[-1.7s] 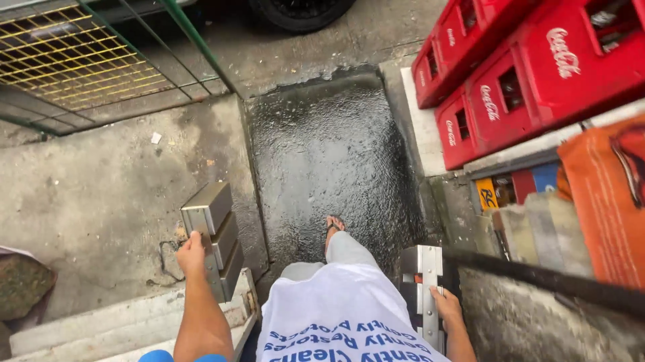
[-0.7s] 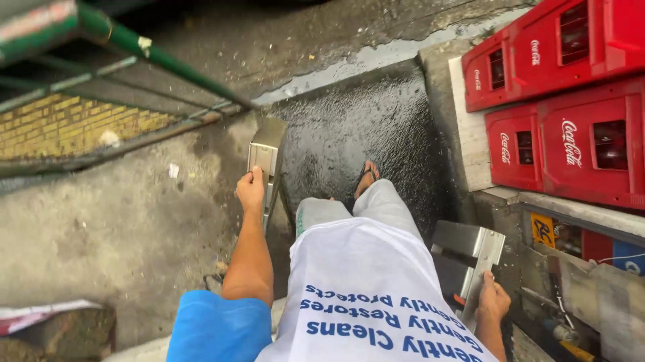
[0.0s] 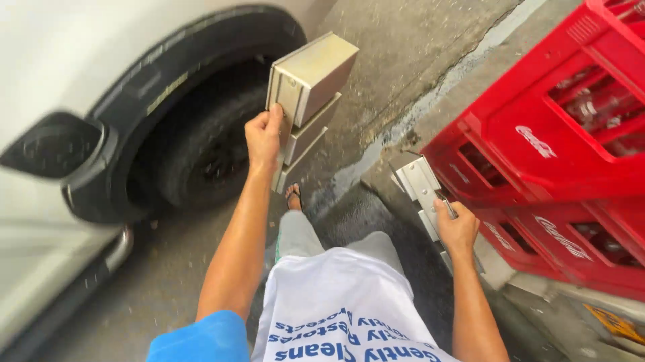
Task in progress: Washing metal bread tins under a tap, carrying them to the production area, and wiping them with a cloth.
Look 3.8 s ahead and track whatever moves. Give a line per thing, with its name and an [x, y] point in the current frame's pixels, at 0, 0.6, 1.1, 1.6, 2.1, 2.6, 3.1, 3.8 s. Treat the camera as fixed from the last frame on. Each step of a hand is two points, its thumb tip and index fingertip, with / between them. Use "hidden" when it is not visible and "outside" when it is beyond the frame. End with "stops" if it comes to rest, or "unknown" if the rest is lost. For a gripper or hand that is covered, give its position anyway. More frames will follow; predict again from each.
metal three-loaf bread tin: [305, 109] [333, 25] outside outside outside outside outside outside
metal three-loaf bread tin: [428, 206] [401, 115] [459, 29] outside outside outside outside outside
left hand: [276, 106]/[271, 133] [325, 1]/[310, 13] outside outside outside outside outside outside
right hand: [438, 201]/[448, 214] [411, 112]/[406, 130] [474, 28]/[465, 45] outside outside outside outside outside

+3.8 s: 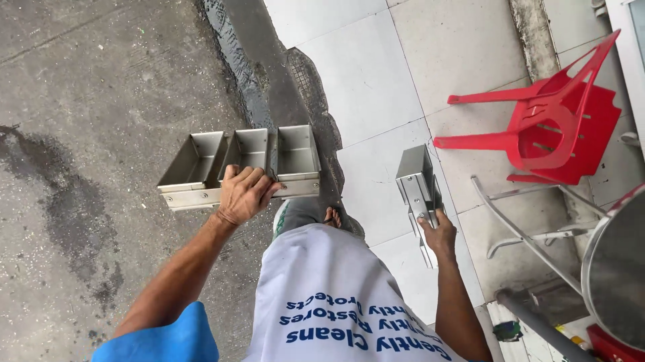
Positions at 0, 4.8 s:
metal three-loaf bread tin: [244, 166] outside
metal three-loaf bread tin: [421, 204] outside
left hand: [281, 184]/[267, 187] outside
right hand: [419, 218]/[427, 216] outside

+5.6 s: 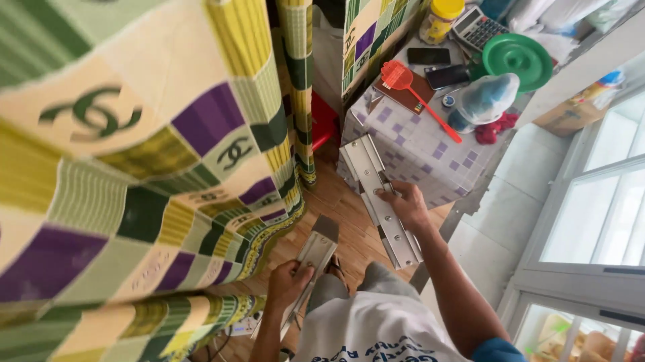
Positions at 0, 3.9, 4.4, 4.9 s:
metal three-loaf bread tin: [305, 269] hidden outside outside
metal three-loaf bread tin: [380, 203] outside outside outside
right hand: [376, 191]/[379, 196] outside outside outside

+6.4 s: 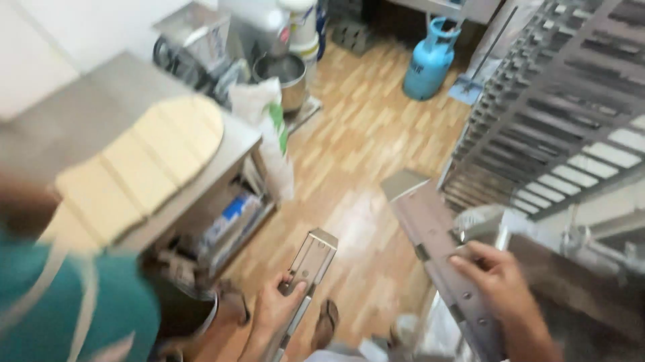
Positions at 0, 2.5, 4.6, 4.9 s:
metal three-loaf bread tin: [302, 287] [338, 15] outside outside
metal three-loaf bread tin: [445, 263] outside stops
left hand: [304, 285]/[295, 288] [348, 15]/[343, 16] outside outside
right hand: [453, 261]/[455, 261] outside outside outside

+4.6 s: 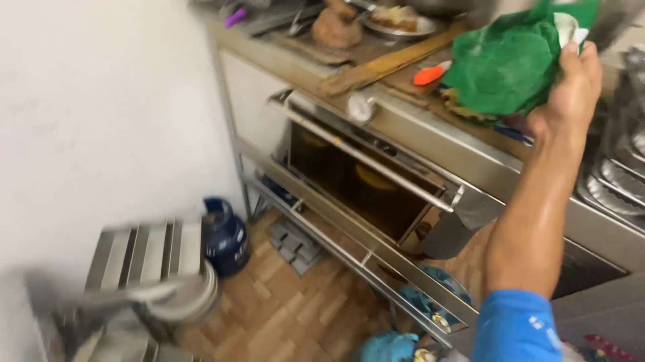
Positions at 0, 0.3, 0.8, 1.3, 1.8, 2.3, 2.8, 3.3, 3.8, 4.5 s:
metal three-loaf bread tin: [131, 344] outside outside outside outside outside outside outside outside outside
green cloth: [509, 62] [293, 209] outside outside outside outside outside outside outside outside
left hand: [102, 340]/[84, 337] outside outside outside outside outside outside outside outside outside
right hand: [561, 50]/[560, 52] [327, 195]/[319, 170] outside/[155, 352] outside outside outside outside outside outside outside

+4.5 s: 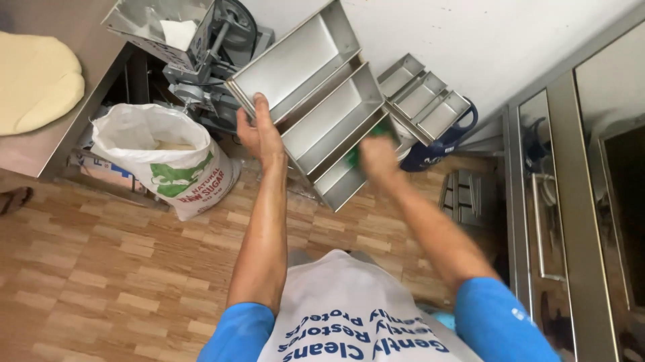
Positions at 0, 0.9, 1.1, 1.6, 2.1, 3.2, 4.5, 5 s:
metal three-loaf bread tin: [314, 106] [318, 110] [336, 103] [341, 121] [351, 129] [343, 124] [328, 119] [347, 138]
green cloth: [365, 148] [379, 128] [325, 161] [354, 137] [372, 131] [394, 102] [360, 138] [411, 75]
left hand: [251, 100]/[250, 106] [268, 95]/[265, 104] [278, 92]/[276, 100] [303, 110]/[289, 109] [304, 127]/[298, 128] [295, 120]/[286, 123] [286, 113]/[278, 114] [292, 119]/[288, 120]
right hand: [368, 154]/[366, 146] [384, 142]/[377, 125] [334, 183]/[331, 171] [356, 150]/[360, 146] [383, 127]/[376, 126] [365, 123]/[369, 125] [369, 150]/[359, 147] [405, 94]/[408, 84]

